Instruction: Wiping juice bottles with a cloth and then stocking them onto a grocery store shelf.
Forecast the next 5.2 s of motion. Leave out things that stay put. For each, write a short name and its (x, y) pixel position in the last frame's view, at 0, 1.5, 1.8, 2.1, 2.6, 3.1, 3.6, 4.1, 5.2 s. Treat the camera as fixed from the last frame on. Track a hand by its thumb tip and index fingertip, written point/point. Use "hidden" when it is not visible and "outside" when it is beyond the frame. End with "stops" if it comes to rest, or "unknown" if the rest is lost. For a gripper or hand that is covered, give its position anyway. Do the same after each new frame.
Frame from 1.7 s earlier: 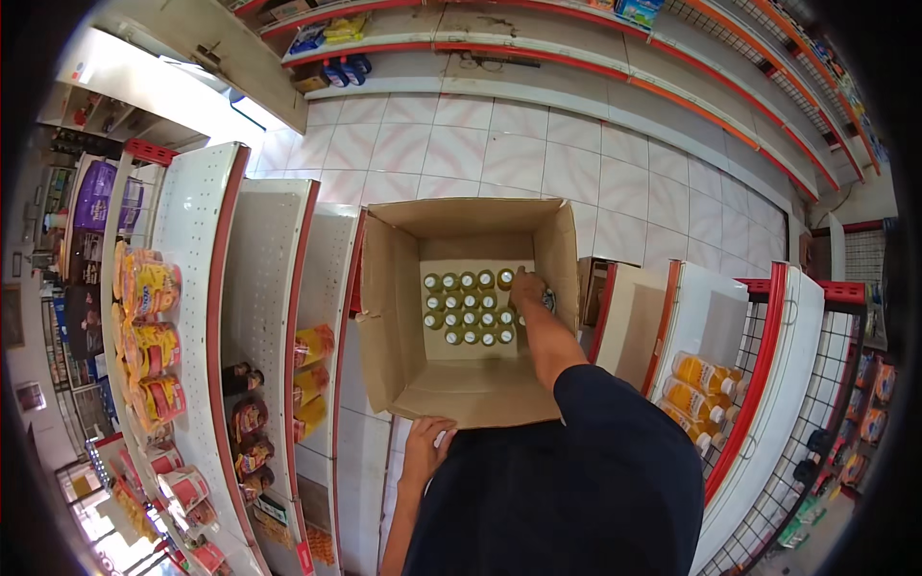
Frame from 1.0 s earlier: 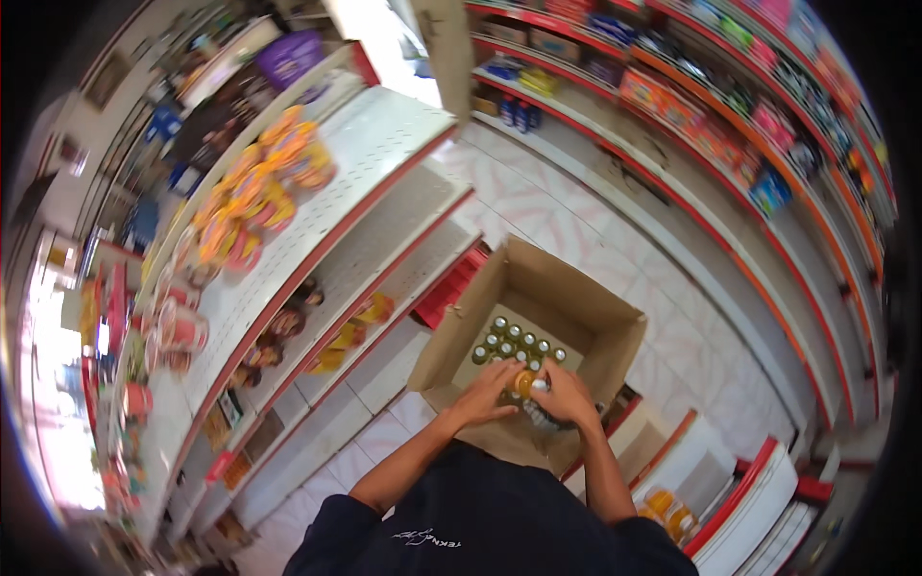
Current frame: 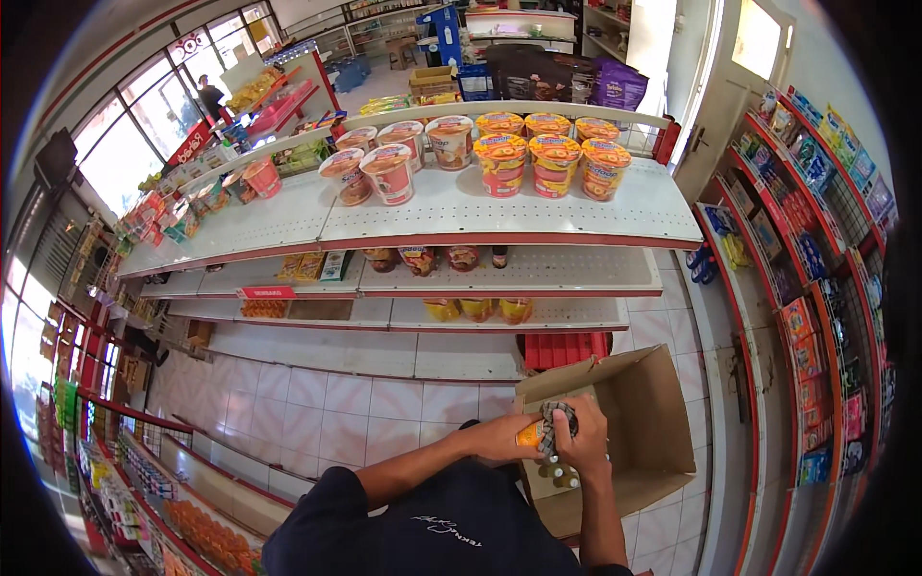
grey checked cloth: (556, 425) (549, 415) (556, 408) (537, 419) (523, 421) (489, 387) (424, 350) (386, 351) (342, 376)
orange juice bottle with white cap: (534, 433) (543, 382) (551, 384) (546, 381) (529, 378) (489, 372) (412, 391) (375, 392) (344, 344)
left hand: (538, 458)/(543, 429) (531, 380)/(546, 378) (538, 383)/(549, 380) (531, 374)/(545, 362) (521, 376)/(526, 355) (476, 372)/(494, 360) (404, 378)/(416, 367) (382, 395)/(394, 380) (329, 339)/(348, 335)
right hand: (558, 412)/(561, 406) (546, 426)/(556, 403) (553, 422)/(567, 391) (532, 436)/(538, 407) (523, 440)/(532, 400) (488, 401)/(507, 361) (424, 368)/(435, 334) (384, 353)/(386, 336) (350, 393)/(336, 357)

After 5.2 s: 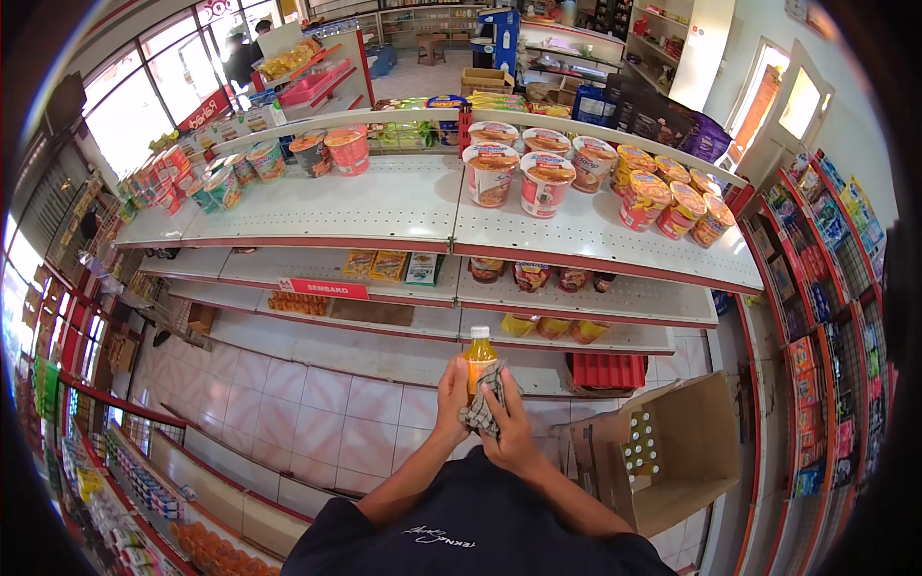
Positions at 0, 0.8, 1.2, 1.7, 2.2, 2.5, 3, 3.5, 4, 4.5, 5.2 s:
grey checked cloth: (484, 405) (507, 380) (523, 388) (498, 398) (530, 393) (522, 407) (544, 380) (498, 391) (504, 382) (530, 377) (525, 406)
orange juice bottle with white cap: (481, 367) (492, 413) (495, 414) (476, 365) (485, 367) (486, 368) (493, 372) (490, 369) (498, 368) (497, 400) (501, 418)
left hand: (458, 360)/(475, 354) (486, 395)/(495, 398) (501, 426)/(502, 404) (477, 372)/(483, 364) (474, 378)/(481, 351) (474, 379)/(478, 348) (489, 382)/(482, 344) (488, 378)/(489, 354) (494, 386)/(499, 363) (493, 398)/(499, 385) (515, 442)/(518, 416)
right hand: (485, 422)/(486, 384) (510, 393)/(519, 356) (522, 383)/(516, 370) (493, 416)/(495, 380) (516, 406)/(526, 372) (525, 410)/(532, 373) (540, 390)/(552, 353) (502, 407)/(509, 361) (503, 393)/(531, 352) (537, 384)/(550, 354) (520, 398)/(522, 390)

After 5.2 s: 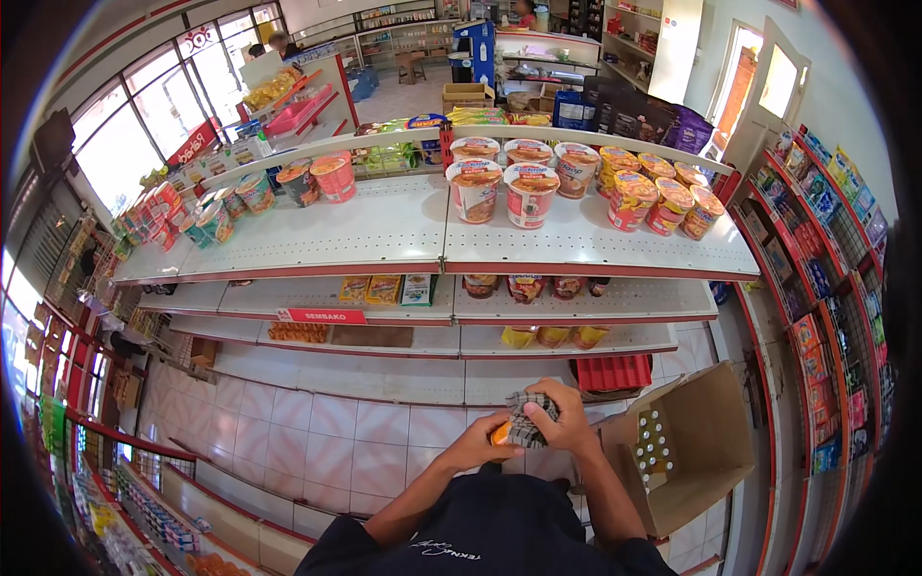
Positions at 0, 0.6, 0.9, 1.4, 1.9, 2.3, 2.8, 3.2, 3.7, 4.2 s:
grey checked cloth: (530, 418) (504, 414) (506, 413) (533, 415) (667, 456) (687, 550) outside outside outside outside
orange juice bottle with white cap: (507, 431) (501, 389) (504, 390) (523, 384) (648, 442) (689, 530) outside outside hidden outside
left hand: (523, 454)/(525, 428) (489, 391)/(497, 383) (487, 394)/(501, 386) (520, 391)/(527, 375) (640, 428)/(645, 426) (660, 526)/(664, 525) outside outside outside outside
right hand: (524, 410)/(526, 401) (508, 424)/(518, 388) (487, 438)/(523, 386) (526, 438)/(539, 403) (676, 455)/(690, 451) (689, 536)/(701, 533) outside outside outside outside

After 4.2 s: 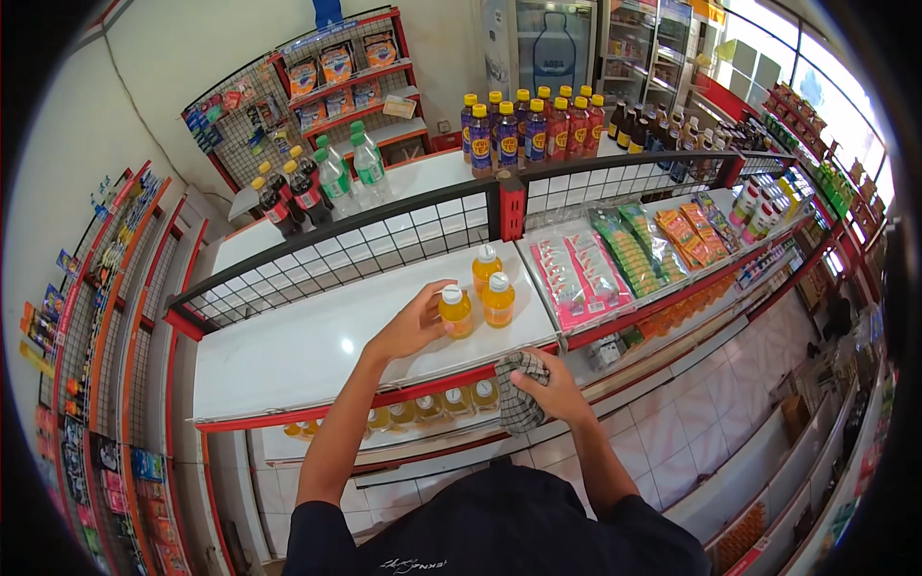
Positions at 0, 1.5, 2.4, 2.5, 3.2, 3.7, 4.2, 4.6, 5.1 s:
grey checked cloth: (520, 390) (403, 515) (402, 555) (401, 558) (367, 559) outside outside outside outside
orange juice bottle with white cap: (359, 556) (359, 556) (365, 551) (366, 552) outside outside outside outside outside
left hand: (455, 330)/(457, 285) (376, 535)/(378, 531) (378, 546)/(365, 549) (381, 545)/(367, 546) outside outside outside outside outside
right hand: (512, 374)/(513, 356) (389, 521)/(377, 506) (408, 563)/(393, 553) (407, 565)/(392, 554) (355, 559)/(349, 549) outside outside outside outside

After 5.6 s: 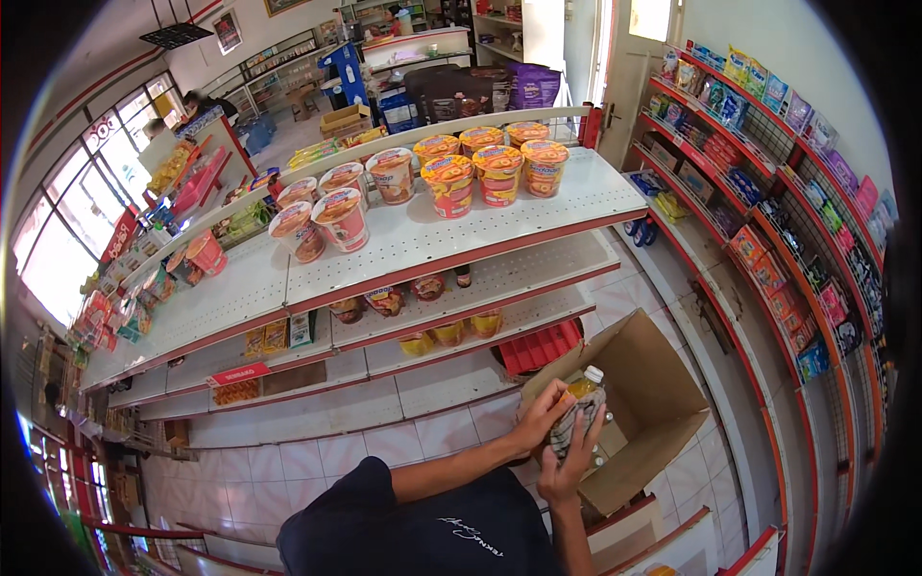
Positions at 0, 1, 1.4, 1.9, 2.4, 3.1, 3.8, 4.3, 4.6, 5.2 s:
grey checked cloth: (575, 426) (584, 418) (589, 422) (620, 461) (628, 567) outside outside outside outside outside
orange juice bottle with white cap: (578, 399) (587, 405) (585, 405) (612, 454) (634, 550) outside outside outside outside outside
left hand: (570, 399)/(572, 397) (577, 400)/(590, 391) (569, 399)/(588, 397) (607, 432)/(620, 435) (628, 543)/(636, 545) outside outside outside outside outside
right hand: (558, 444)/(586, 408) (590, 423)/(611, 394) (588, 425)/(612, 395) (610, 467)/(642, 449) (615, 564)/(647, 574) outside outside outside outside outside

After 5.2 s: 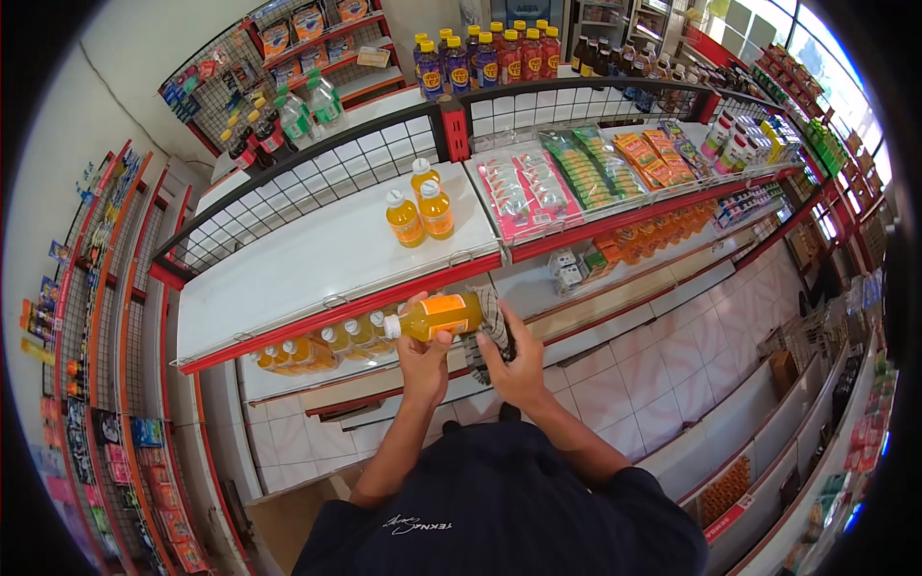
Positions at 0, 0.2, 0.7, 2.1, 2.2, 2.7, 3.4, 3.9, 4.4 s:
grey checked cloth: (490, 331) (509, 333) (532, 305) (430, 205) (431, 205) (436, 219) (417, 214) (427, 223) (481, 262)
orange juice bottle with white cap: (438, 315) (451, 312) (470, 309) (384, 208) (389, 207) (400, 213) (416, 209) stops
left hand: (447, 331)/(425, 294) (451, 327)/(432, 288) (466, 322)/(449, 284) (404, 230)/(380, 193) (406, 230)/(383, 191) (392, 236)/(398, 195) (406, 232)/(413, 201) (409, 229)/(414, 199) (404, 236)/(409, 197)
right hand: (486, 334)/(497, 297) (497, 335)/(506, 301) (526, 328)/(523, 294) (409, 195)/(418, 168) (412, 195)/(420, 168) (419, 212)/(425, 185) (412, 223)/(414, 199) (413, 212)/(421, 189) (464, 242)/(480, 220)

